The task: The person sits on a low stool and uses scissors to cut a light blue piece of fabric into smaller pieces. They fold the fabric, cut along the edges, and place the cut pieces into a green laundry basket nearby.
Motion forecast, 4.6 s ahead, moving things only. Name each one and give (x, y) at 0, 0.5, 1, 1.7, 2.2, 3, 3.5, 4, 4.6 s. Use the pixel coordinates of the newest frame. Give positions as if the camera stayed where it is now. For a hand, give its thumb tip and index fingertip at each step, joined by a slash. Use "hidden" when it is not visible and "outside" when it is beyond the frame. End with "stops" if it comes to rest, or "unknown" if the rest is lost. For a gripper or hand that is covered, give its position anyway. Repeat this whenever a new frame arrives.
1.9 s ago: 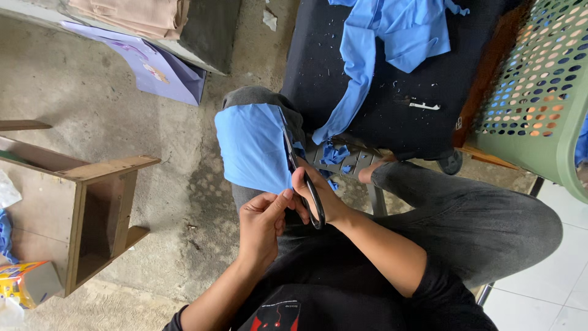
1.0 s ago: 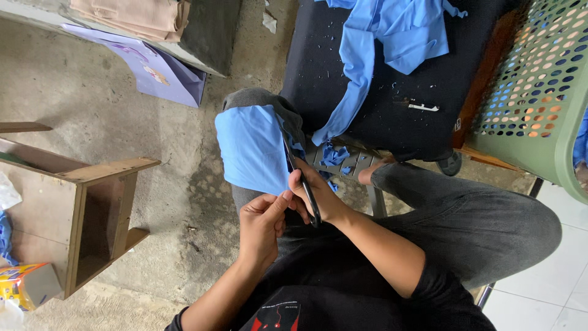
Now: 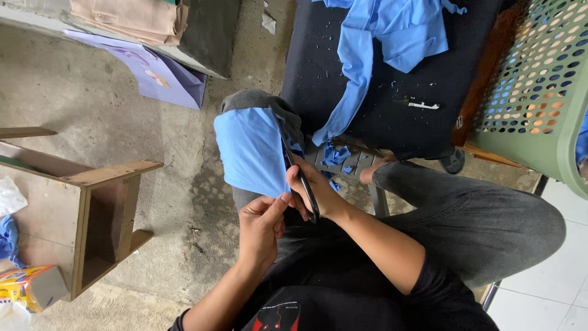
light blue fabric strip: (251, 151) (252, 152) (253, 150) (259, 157) (265, 162) (396, 87) (390, 91) (386, 89) (413, 89)
large black-handled scissors: (295, 168) (298, 164) (373, 120) (474, 92) (560, 32) stops
small thread snips: (417, 105) (417, 105) (417, 105) (417, 105) (410, 106) outside (520, 58) (546, 31) outside
left hand: (287, 193)/(281, 208) (288, 194)/(282, 208) (314, 234)/(309, 243) (251, 93)/(257, 101) (251, 95)/(258, 97) outside outside outside/(431, 6) (516, 36)/(502, 18)
right hand: (290, 164)/(274, 165) (294, 156)/(277, 167) (343, 137)/(356, 117) (436, 107)/(451, 85) (405, 111)/(412, 101) (481, 83)/(531, 110) (412, 75)/(456, 73) (452, 57)/(478, 57) (533, 36)/(572, 45)

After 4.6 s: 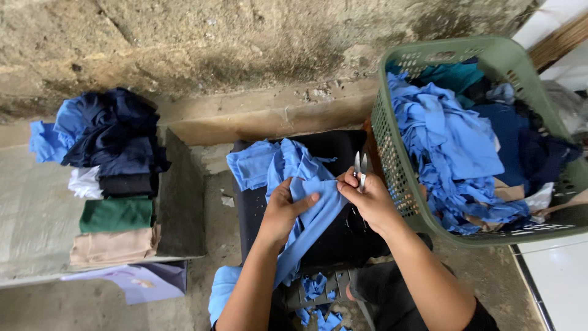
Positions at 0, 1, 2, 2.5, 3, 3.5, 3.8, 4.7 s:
small thread snips: (360, 172) (351, 186) (349, 185) (329, 191) stops
left hand: (325, 194)/(317, 186) (308, 188)/(313, 201) (327, 201)/(319, 200) (311, 198)/(313, 205) (311, 195)/(311, 205) (303, 184)/(313, 191) (304, 191)/(309, 194) (302, 192)/(305, 195)
right hand: (339, 186)/(355, 186) (336, 201)/(354, 202) (323, 196)/(350, 200) (335, 181)/(352, 210) (333, 186)/(344, 215) stops

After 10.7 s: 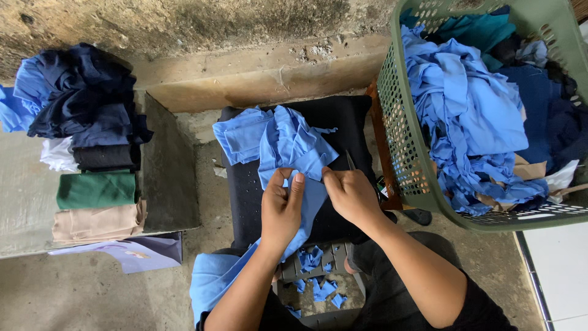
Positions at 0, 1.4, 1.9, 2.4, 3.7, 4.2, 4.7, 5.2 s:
light blue fabric strip: (305, 223) (291, 227) (292, 225) (294, 221) stops
small thread snips: (322, 179) (353, 172) (354, 169) (353, 168) (351, 171) (329, 174) (320, 177) (321, 180)
left hand: (296, 177)/(301, 177) (318, 196)/(311, 179) (299, 183)/(297, 182) (302, 177)/(289, 177) (306, 178)/(306, 183) (308, 180)/(306, 185) (310, 182)/(305, 185) (311, 186)/(309, 184)
right hand: (325, 167)/(339, 202) (316, 192)/(354, 189) (321, 178)/(352, 185) (317, 180)/(351, 184) (316, 179)/(346, 186) (334, 161)/(346, 195) (330, 169)/(336, 198) (329, 172)/(335, 201)

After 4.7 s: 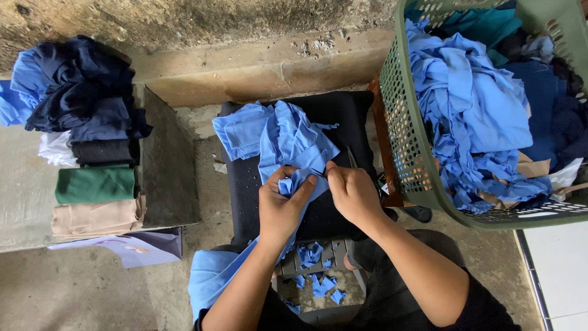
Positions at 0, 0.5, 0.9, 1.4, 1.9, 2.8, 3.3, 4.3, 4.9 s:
small thread snips: (322, 174) (322, 176) (321, 176) (322, 175) (322, 176) (322, 176) (323, 176) (350, 168) (359, 165)
left hand: (312, 178)/(306, 181) (313, 182)/(310, 180) (312, 182)/(311, 180) (314, 181)/(312, 179) (314, 182)/(312, 178) (315, 182)/(312, 183) (315, 183)/(314, 182) (300, 172)/(301, 175) (310, 179)/(299, 182)
right hand: (332, 165)/(337, 194) (330, 168)/(336, 198) (330, 167)/(334, 196) (329, 166)/(331, 197) (329, 166)/(334, 197) (329, 168)/(334, 196) (331, 169)/(338, 199) (312, 179)/(345, 183) (316, 171)/(349, 184)

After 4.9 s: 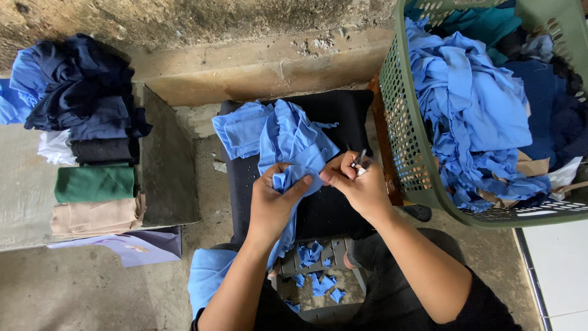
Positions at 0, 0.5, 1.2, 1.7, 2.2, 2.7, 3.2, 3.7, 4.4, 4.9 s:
small thread snips: (359, 164) (324, 173) stops
right hand: (316, 169)/(349, 182) (332, 159)/(339, 192) (331, 167)/(340, 197) (332, 167)/(335, 197) (331, 166)/(334, 196) (333, 167)/(335, 198) (331, 168)/(336, 198) (330, 167)/(337, 197) (334, 171)/(340, 199) (335, 171)/(342, 199)

